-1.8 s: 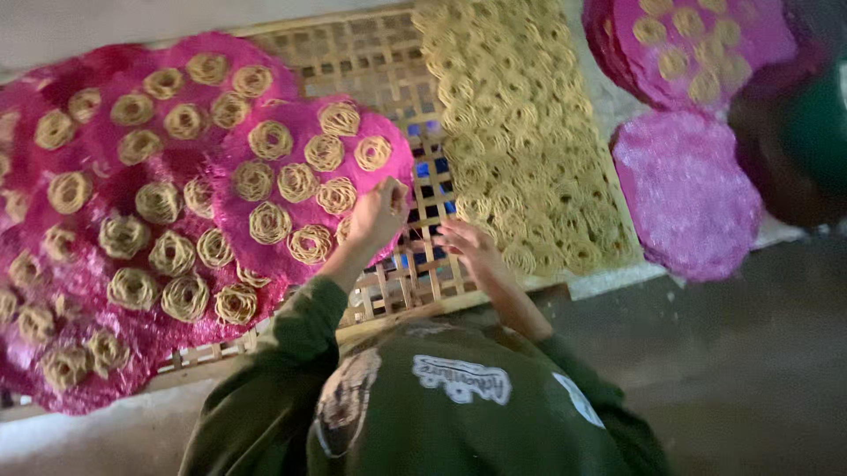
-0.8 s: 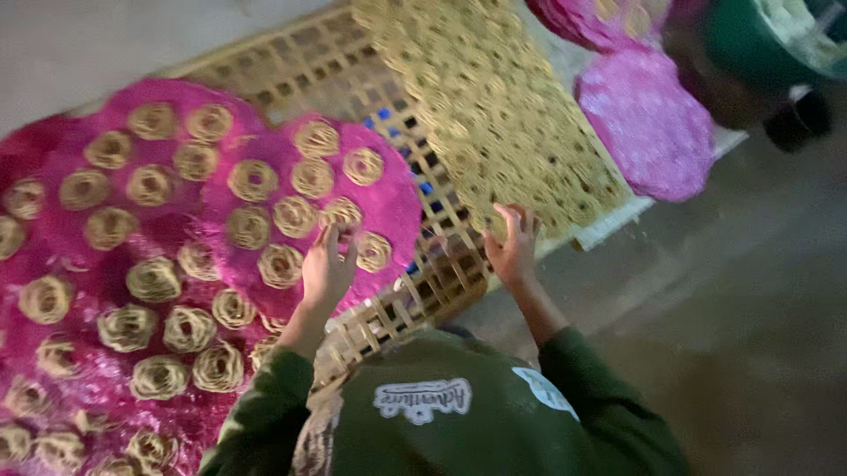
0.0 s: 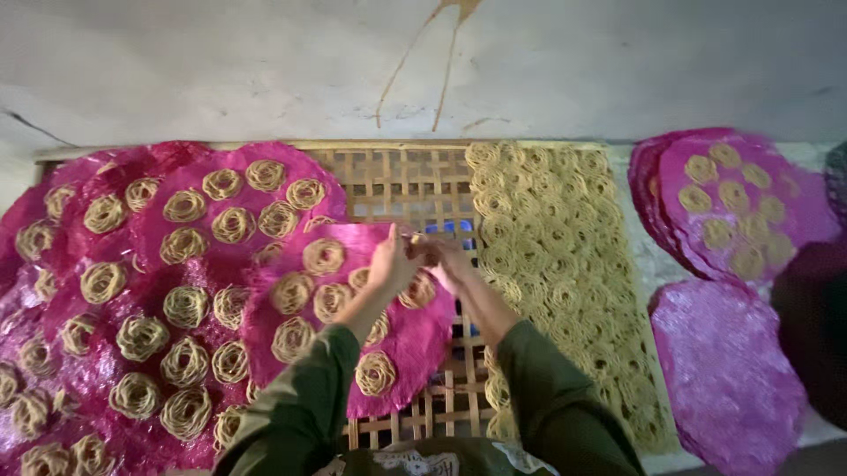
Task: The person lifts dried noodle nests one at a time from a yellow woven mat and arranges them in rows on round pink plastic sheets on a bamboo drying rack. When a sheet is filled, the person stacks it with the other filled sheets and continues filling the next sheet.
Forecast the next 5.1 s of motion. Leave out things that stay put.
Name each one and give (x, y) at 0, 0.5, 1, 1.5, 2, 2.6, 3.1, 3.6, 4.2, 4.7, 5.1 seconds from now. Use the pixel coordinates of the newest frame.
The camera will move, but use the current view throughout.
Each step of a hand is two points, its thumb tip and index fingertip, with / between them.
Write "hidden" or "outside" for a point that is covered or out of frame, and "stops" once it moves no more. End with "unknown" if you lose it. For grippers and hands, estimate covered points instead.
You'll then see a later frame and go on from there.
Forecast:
bright pink round plastic sheet: (351, 317) (351, 317) (351, 317) (351, 317) (351, 317) (351, 317) (370, 307) (328, 304) stops
yellow noodle nest: (417, 247) (461, 169) (446, 153) (454, 157) stops
yellow noodle nest: (323, 257) (323, 257) (323, 257) (342, 243) (416, 209) (446, 176) (456, 183) stops
yellow noodle nest: (291, 292) (291, 292) (291, 292) (291, 292) (291, 292) (291, 292) (349, 278) (456, 207) stops
yellow noodle nest: (416, 288) (416, 288) (416, 288) (416, 288) (416, 288) (416, 288) (416, 288) (416, 288) (416, 288) (405, 283) (437, 300)
left hand: (419, 252)/(405, 231) (333, 263)/(321, 241) (328, 266)/(305, 247) (336, 252)/(318, 239) (340, 261)/(326, 248) (286, 300)/(275, 292) (303, 284)/(305, 271) (302, 275)/(292, 261) (392, 275)/(387, 257) (409, 277)/(393, 253) (425, 319)/(429, 308)
right hand: (429, 235)/(417, 247) (464, 166)/(459, 156) (455, 152)/(456, 131) (362, 247)/(360, 242) (415, 205)/(417, 204) (452, 172)/(459, 154) (350, 270)/(352, 267) (458, 201)/(467, 197) (429, 258)/(435, 241) (435, 295)/(433, 289) (446, 288)/(435, 294)

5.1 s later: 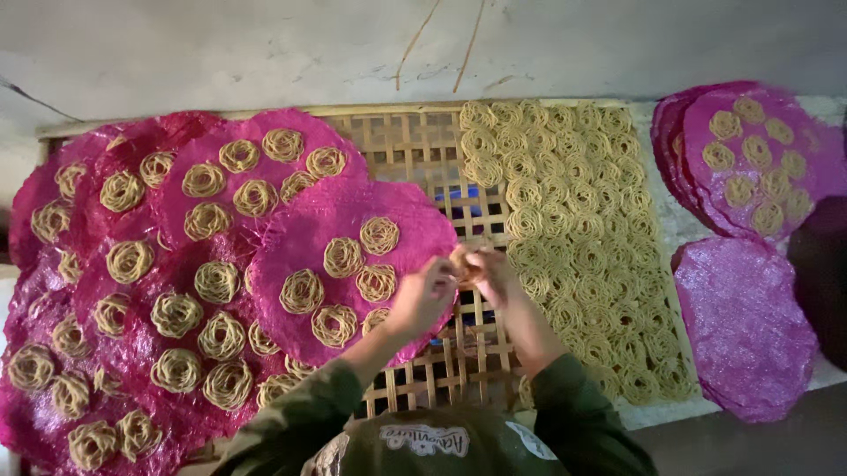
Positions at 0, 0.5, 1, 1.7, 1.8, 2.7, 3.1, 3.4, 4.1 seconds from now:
yellow noodle nest: (463, 262) (490, 193) stops
yellow noodle nest: (379, 235) (379, 235) (408, 244) (487, 222) (487, 222) stops
yellow noodle nest: (343, 257) (343, 257) (343, 257) (346, 251) (348, 251) (404, 270) (468, 257) (489, 249) (503, 259)
yellow noodle nest: (376, 282) (376, 282) (376, 282) (376, 282) (376, 282) (376, 282) (376, 282) (381, 280) (477, 298)
left hand: (450, 281)/(453, 270) (371, 234)/(356, 215) (408, 254)/(400, 238) (341, 248)/(325, 244) (348, 240)/(328, 243) (366, 275)/(354, 257) (365, 270)/(357, 263) (372, 271)/(365, 267) (413, 327)/(409, 297)
right hand: (467, 250)/(455, 257) (492, 186)/(493, 170) (427, 245)/(419, 244) (493, 218)/(500, 195) (466, 226)/(469, 206) (411, 261)/(417, 255) (471, 256)/(475, 246) (498, 246)/(499, 233) (471, 288)/(465, 291)

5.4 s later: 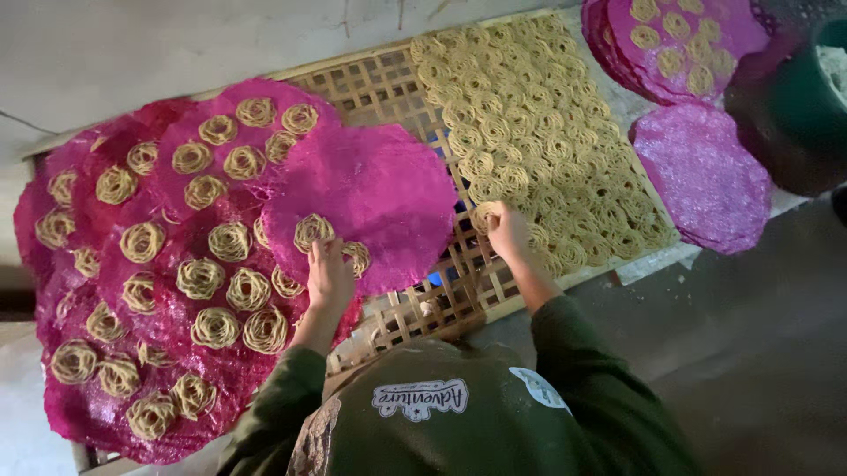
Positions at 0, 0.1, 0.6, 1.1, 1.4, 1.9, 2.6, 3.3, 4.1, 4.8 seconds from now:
bright pink round plastic sheet: (360, 208) (360, 208) (360, 208) (360, 208) (366, 213) (409, 243) (365, 243) (524, 197) (674, 167) (688, 177)
yellow noodle nest: (352, 258) (352, 258) (372, 283) (497, 244) (502, 252) hidden hidden hidden hidden hidden
yellow noodle nest: (314, 233) (314, 233) (314, 233) (314, 233) (314, 233) (422, 250) (515, 282) hidden hidden hidden
yellow noodle nest: hidden hidden hidden hidden hidden hidden hidden (338, 255) (338, 255) (281, 231)
left hand: (352, 261)/(340, 245) (351, 262)/(340, 244) (375, 283)/(370, 270) (299, 263)/(267, 245) (295, 252)/(286, 246) (376, 257)/(383, 241) (302, 274)/(283, 265) (487, 224)/(488, 203) (356, 253)/(349, 246) (279, 223)/(256, 217)
right hand: (486, 210)/(492, 202) (491, 211)/(497, 198) (390, 300)/(380, 283) (501, 246)/(513, 226) (506, 239)/(529, 216) (428, 249)/(418, 239) (523, 278)/(528, 265) (616, 188)/(600, 181) (729, 185)/(752, 177) (392, 267)/(387, 257)

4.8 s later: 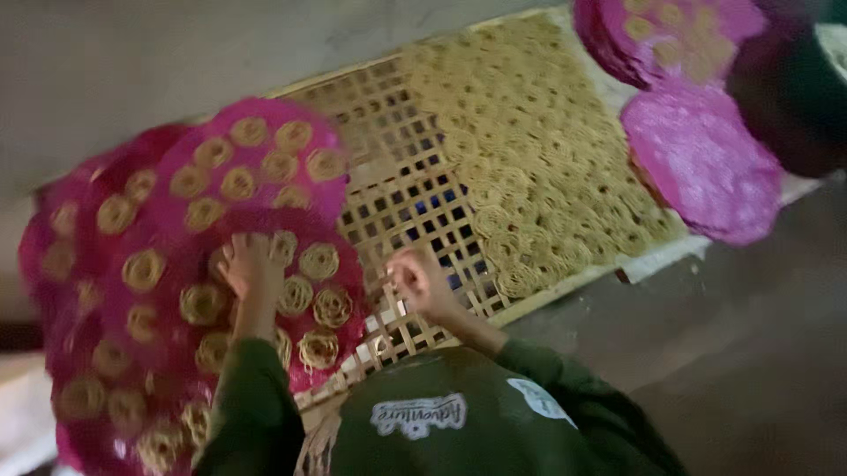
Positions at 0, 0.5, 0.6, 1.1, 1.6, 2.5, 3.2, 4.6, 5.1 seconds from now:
yellow noodle nest: (281, 247) (396, 190) (412, 137) (382, 80) (390, 68) stops
yellow noodle nest: (318, 260) (318, 260) (318, 260) (318, 260) (318, 260) (360, 216) (393, 91) (401, 91) (401, 91)
yellow noodle nest: (201, 304) (201, 304) (201, 304) (201, 304) (201, 304) (201, 304) (194, 239) (414, 112) (414, 112)
yellow noodle nest: (264, 257) (264, 257) (264, 257) (264, 257) (264, 257) (264, 257) (264, 257) (268, 195) (423, 142)
left hand: (280, 239)/(257, 235) (300, 243)/(276, 223) (254, 246)/(219, 223) (221, 252)/(212, 247) (248, 187)/(224, 161) (376, 231)/(364, 212) (242, 218)/(230, 212) (291, 208)/(289, 216) (291, 259)/(268, 237)
right hand: (394, 275)/(387, 266) (397, 189)/(398, 194) (405, 135)/(408, 137) (388, 89)/(389, 48) (381, 147)/(380, 120) (384, 217)/(377, 224) (405, 73)/(419, 74) (349, 192)/(338, 190) (431, 148)/(436, 128)

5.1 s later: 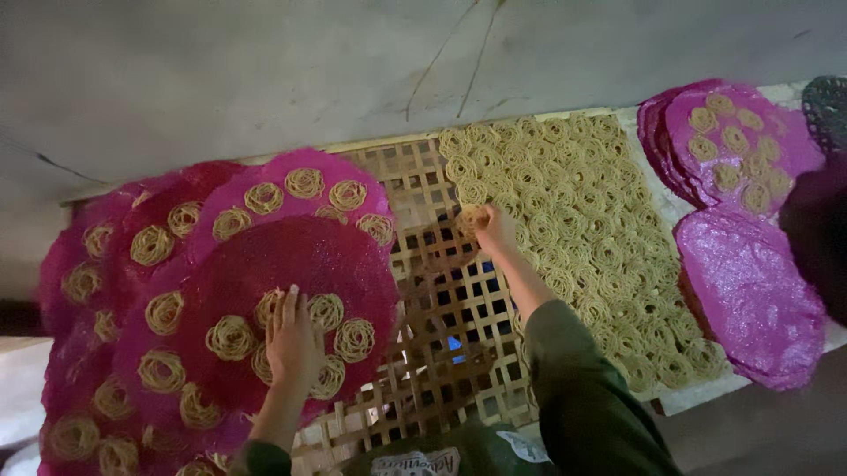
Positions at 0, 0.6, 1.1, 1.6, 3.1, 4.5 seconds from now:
yellow noodle nest: (324, 312) (329, 304) (472, 245) (487, 239) hidden hidden
yellow noodle nest: (353, 338) (353, 338) (353, 338) (353, 338) (359, 383) hidden
yellow noodle nest: (271, 309) (271, 309) (271, 309) (271, 309) (271, 309) (405, 345)
left hand: (318, 317)/(299, 290) (341, 318)/(328, 301) (367, 343)/(351, 308) (358, 330)/(351, 314) (379, 360)/(373, 347) (401, 353)/(393, 328)
right hand: (476, 222)/(484, 202) (393, 319)/(390, 311) (463, 240)/(469, 231) (480, 250)/(492, 225) (462, 300)/(465, 295) (412, 332)/(406, 327)

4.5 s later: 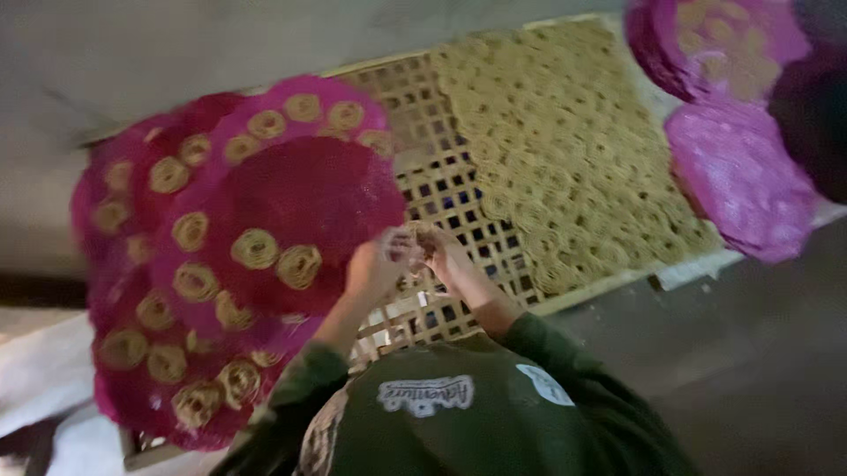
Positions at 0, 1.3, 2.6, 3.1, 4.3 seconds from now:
dark red round plastic sheet: (302, 227) (302, 227) (302, 227) (302, 227) (371, 143)
yellow noodle nest: (299, 266) (465, 282) (519, 267) (519, 267) hidden
yellow noodle nest: (254, 247) (254, 247) (456, 303) (523, 303) (507, 290)
left hand: (410, 258)/(401, 238) (388, 282)/(381, 267) (439, 323)/(437, 313) (381, 285)/(371, 259) (418, 190)/(406, 174)
right hand: (419, 245)/(413, 242) (469, 277)/(462, 267) (461, 297)/(450, 288) (527, 304)/(532, 285) (593, 249)/(594, 213)

